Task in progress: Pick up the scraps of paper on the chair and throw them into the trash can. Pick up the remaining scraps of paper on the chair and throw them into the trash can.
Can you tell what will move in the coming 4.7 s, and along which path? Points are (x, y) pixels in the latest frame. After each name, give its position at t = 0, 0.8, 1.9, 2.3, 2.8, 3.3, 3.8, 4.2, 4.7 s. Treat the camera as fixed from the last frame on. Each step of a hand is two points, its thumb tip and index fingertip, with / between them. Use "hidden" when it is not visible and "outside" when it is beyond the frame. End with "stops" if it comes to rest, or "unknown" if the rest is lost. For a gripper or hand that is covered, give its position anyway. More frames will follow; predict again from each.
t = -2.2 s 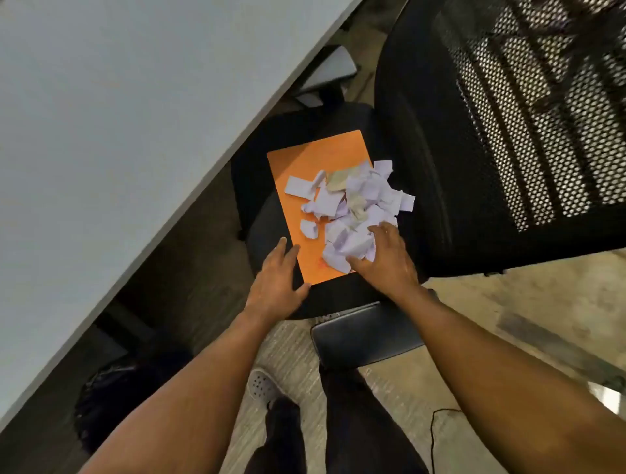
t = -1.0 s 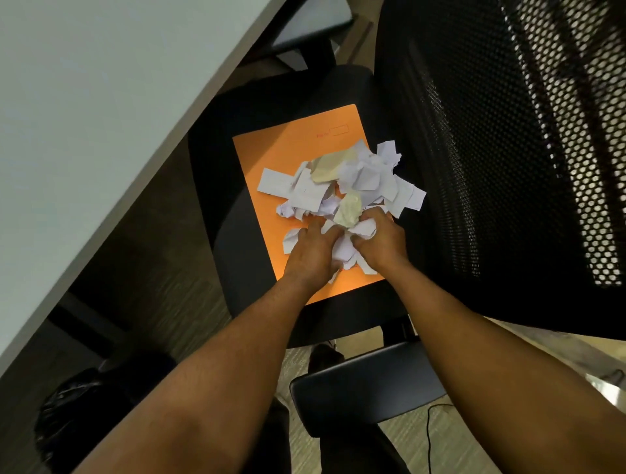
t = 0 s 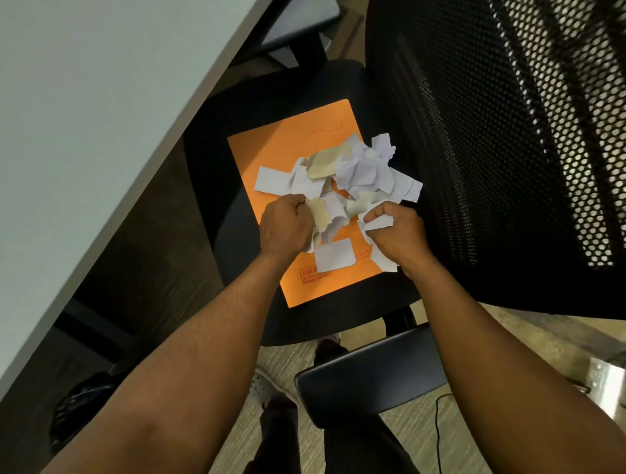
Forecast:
bunch of paper scraps: (318, 219) (248, 239) outside (82, 457) (77, 468) hidden hidden hidden hidden
bunch of paper scraps: (378, 233) (340, 197) (75, 472) (100, 443) (81, 448) hidden hidden hidden hidden
left hand: (299, 208)/(309, 223) (225, 200)/(246, 231) outside (56, 467)/(73, 465) outside outside (94, 452)/(99, 439) (222, 341)/(197, 291) (311, 256)/(280, 181)
right hand: (365, 228)/(364, 221) (336, 202)/(329, 214) (63, 461)/(57, 473) (70, 445)/(78, 426) (86, 471)/(73, 450) outside/(74, 455) (51, 454)/(92, 401) (226, 310)/(252, 263) (349, 210)/(398, 183)

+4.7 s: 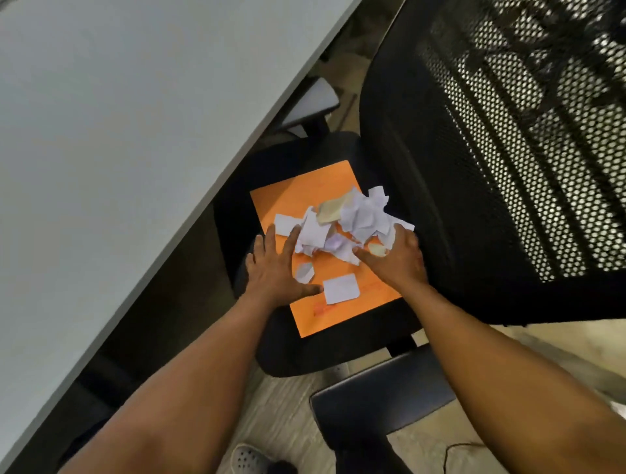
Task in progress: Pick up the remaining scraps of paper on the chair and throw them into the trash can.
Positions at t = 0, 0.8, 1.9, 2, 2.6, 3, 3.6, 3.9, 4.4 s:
bunch of paper scraps: (313, 233) (327, 221) (188, 345) (152, 393) outside outside outside hidden hidden
bunch of paper scraps: (370, 219) (358, 212) (217, 320) (175, 364) outside outside outside hidden hidden
left hand: (321, 288)/(294, 225) (325, 239)/(327, 230) (195, 355)/(193, 356) (160, 404)/(158, 404) outside outside outside outside (181, 399)/(149, 366)
right hand: (352, 247)/(393, 226) (357, 224)/(365, 203) (233, 311)/(215, 313) (187, 353)/(175, 354) outside outside outside outside (151, 378)/(164, 349)

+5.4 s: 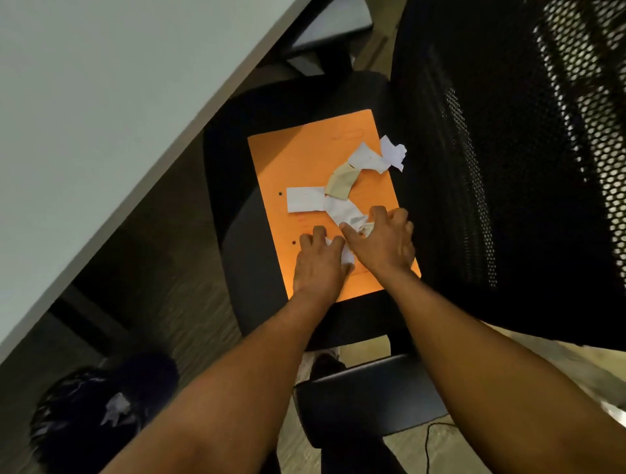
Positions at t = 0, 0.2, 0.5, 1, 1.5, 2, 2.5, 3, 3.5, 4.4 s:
bunch of paper scraps: (342, 250) (336, 251) (301, 197) (325, 203) (338, 214) (347, 212) (353, 193) (346, 226) (168, 293) outside
bunch of paper scraps: (366, 228) (357, 223) (374, 205) (375, 155) (382, 160) (360, 182) (386, 175) (383, 189) (221, 250) (50, 449)
left hand: (351, 262)/(339, 240) (331, 255)/(334, 248) (304, 219)/(311, 193) (310, 202)/(314, 170) (360, 198)/(321, 196) (348, 216)/(341, 219) (335, 200)/(342, 185) (349, 223)/(334, 213) (174, 274)/(175, 301) outside
right hand: (345, 225)/(374, 212) (348, 224)/(362, 210) (365, 208)/(374, 202) (375, 163)/(368, 147) (382, 163)/(384, 144) (360, 183)/(368, 176) (388, 182)/(378, 180) (378, 189)/(371, 196) (230, 243)/(219, 256) (43, 452)/(51, 436)

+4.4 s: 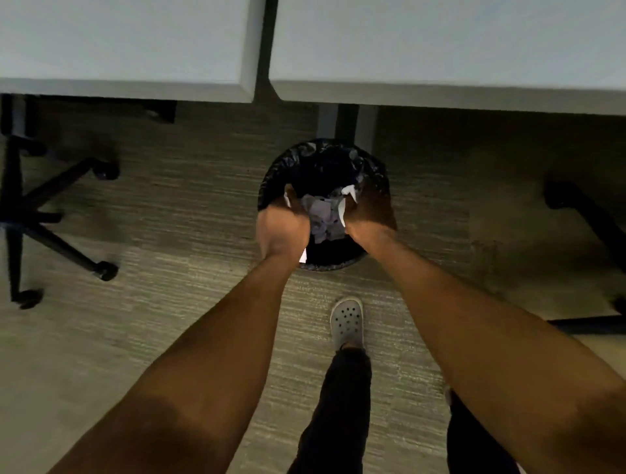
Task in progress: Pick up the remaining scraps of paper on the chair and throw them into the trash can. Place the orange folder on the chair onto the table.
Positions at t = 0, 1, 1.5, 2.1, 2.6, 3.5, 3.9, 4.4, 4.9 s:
bunch of paper scraps: (291, 203) (295, 203) (315, 207) hidden hidden hidden hidden hidden hidden
bunch of paper scraps: (346, 202) (316, 198) (330, 204) hidden hidden hidden hidden hidden hidden
left hand: (287, 185)/(286, 208) (297, 189)/(287, 189) (312, 224)/(298, 212) (556, 289)/(492, 254) outside outside unknown
right hand: (349, 200)/(351, 192) (301, 204)/(324, 170) (322, 216)/(332, 204) (588, 256)/(566, 241) outside outside outside unknown

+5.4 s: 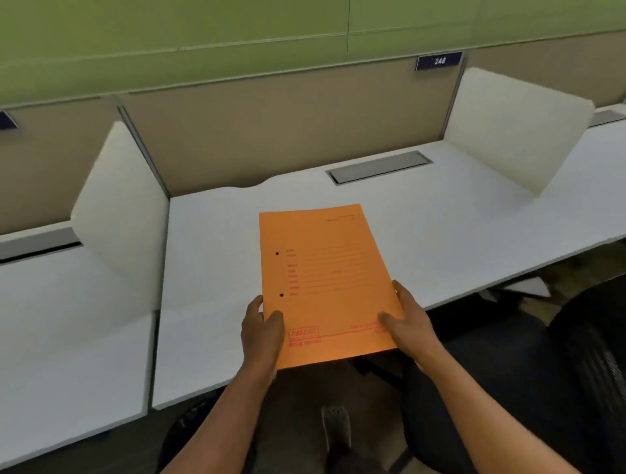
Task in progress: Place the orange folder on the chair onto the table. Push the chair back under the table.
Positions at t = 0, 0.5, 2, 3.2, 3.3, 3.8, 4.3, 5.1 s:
orange folder: (326, 281) (311, 221) (303, 194) stops
black mesh office chair: (548, 381) (548, 381) (548, 381) (548, 381) (548, 381) (548, 381) (548, 381) outside
left hand: (278, 311)/(270, 293) (282, 227)/(274, 221) (301, 220)/(285, 210) (308, 337)/(292, 309) (311, 348)/(294, 317) (391, 391)/(368, 357) outside outside
right hand: (380, 310)/(395, 279) (350, 219)/(359, 207) (326, 208)/(335, 199) (353, 319)/(366, 292) (359, 332)/(373, 303) (464, 361)/(465, 321) outside outside

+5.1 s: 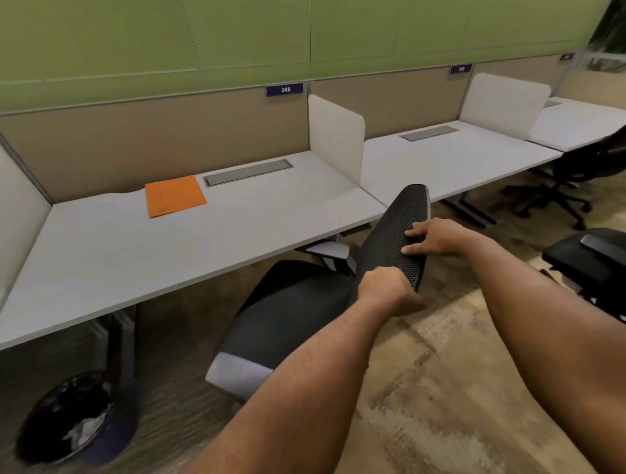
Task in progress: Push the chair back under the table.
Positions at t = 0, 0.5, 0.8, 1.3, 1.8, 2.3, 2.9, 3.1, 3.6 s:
black mesh office chair: (357, 288) (310, 340) (302, 364) (271, 407) (245, 394) (220, 336) (204, 290) (201, 280) (185, 269)
left hand: (420, 300)/(400, 296) (271, 376)/(262, 363) (212, 419)/(208, 383) (113, 444)/(126, 417) (82, 378)/(74, 340) (89, 289)/(64, 279) (71, 257)/(51, 257) (75, 247)/(63, 244) (88, 229)/(58, 222)
right hand: (401, 251)/(406, 233) (370, 298)/(372, 286) (376, 303)/(388, 318) (335, 326)/(347, 312) (289, 294)/(314, 268) (250, 243)/(281, 257) (225, 204)/(244, 201) (223, 194)/(242, 184) (217, 188)/(231, 169)

